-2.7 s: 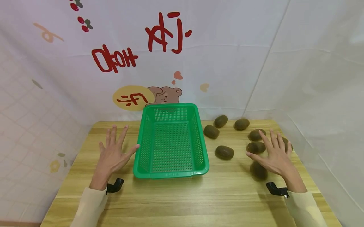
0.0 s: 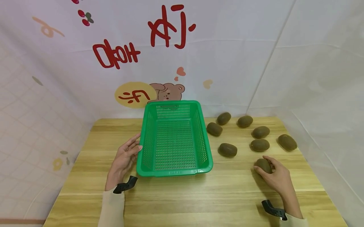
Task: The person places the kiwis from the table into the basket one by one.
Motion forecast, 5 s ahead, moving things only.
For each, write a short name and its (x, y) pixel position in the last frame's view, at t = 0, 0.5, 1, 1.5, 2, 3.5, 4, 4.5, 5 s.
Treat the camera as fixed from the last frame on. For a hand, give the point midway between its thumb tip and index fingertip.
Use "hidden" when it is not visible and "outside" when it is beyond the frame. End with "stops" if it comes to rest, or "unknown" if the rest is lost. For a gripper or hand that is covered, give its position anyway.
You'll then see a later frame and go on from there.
brown kiwi: (263, 167) (260, 165) (250, 160) (241, 152) (232, 146) (202, 132) (168, 150) stops
right hand: (261, 163) (256, 160) (247, 156) (237, 147) (227, 142) (193, 129) (192, 130) (201, 132) (213, 133)

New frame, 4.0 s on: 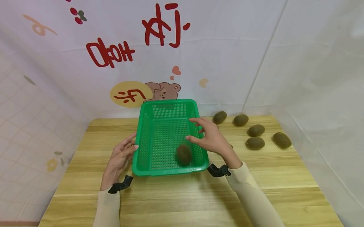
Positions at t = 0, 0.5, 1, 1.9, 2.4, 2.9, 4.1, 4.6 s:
brown kiwi: (222, 148) (222, 148) (222, 148) (222, 148) (223, 149) (223, 148) (222, 143) (219, 141)
right hand: (188, 129) (196, 130) (209, 131) (220, 142) (221, 147) (222, 147) (220, 141) (217, 139)

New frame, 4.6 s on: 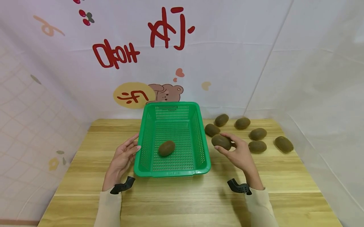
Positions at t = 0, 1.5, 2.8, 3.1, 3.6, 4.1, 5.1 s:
brown kiwi: (221, 143) (193, 140) (181, 140) stops
right hand: (219, 141) (188, 140) (203, 129) (209, 127) (214, 127) (213, 129) (215, 131)

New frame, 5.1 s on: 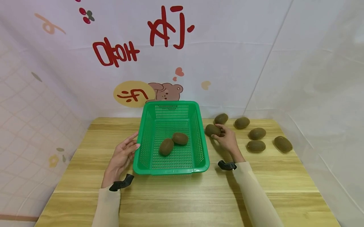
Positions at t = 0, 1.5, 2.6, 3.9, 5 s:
brown kiwi: (213, 131) (214, 124) (200, 126) (171, 158) (171, 158)
right hand: (215, 130) (215, 124) (202, 127) (199, 134) (223, 129)

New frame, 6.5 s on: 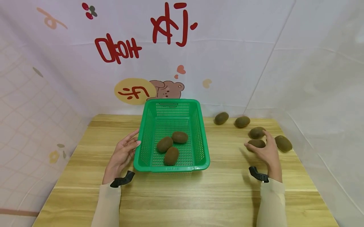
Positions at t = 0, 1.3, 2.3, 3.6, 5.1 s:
brown kiwi: (256, 145) (254, 143) (239, 136) (219, 132) (190, 144)
right hand: (257, 137) (254, 140) (240, 134) (218, 131) (190, 138)

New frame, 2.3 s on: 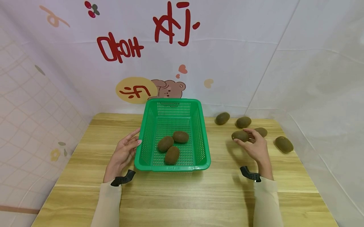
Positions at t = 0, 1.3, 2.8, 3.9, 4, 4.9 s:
brown kiwi: (241, 137) (220, 132) (192, 144) stops
right hand: (241, 135) (219, 132) (191, 138) (217, 128) (219, 127) (248, 125)

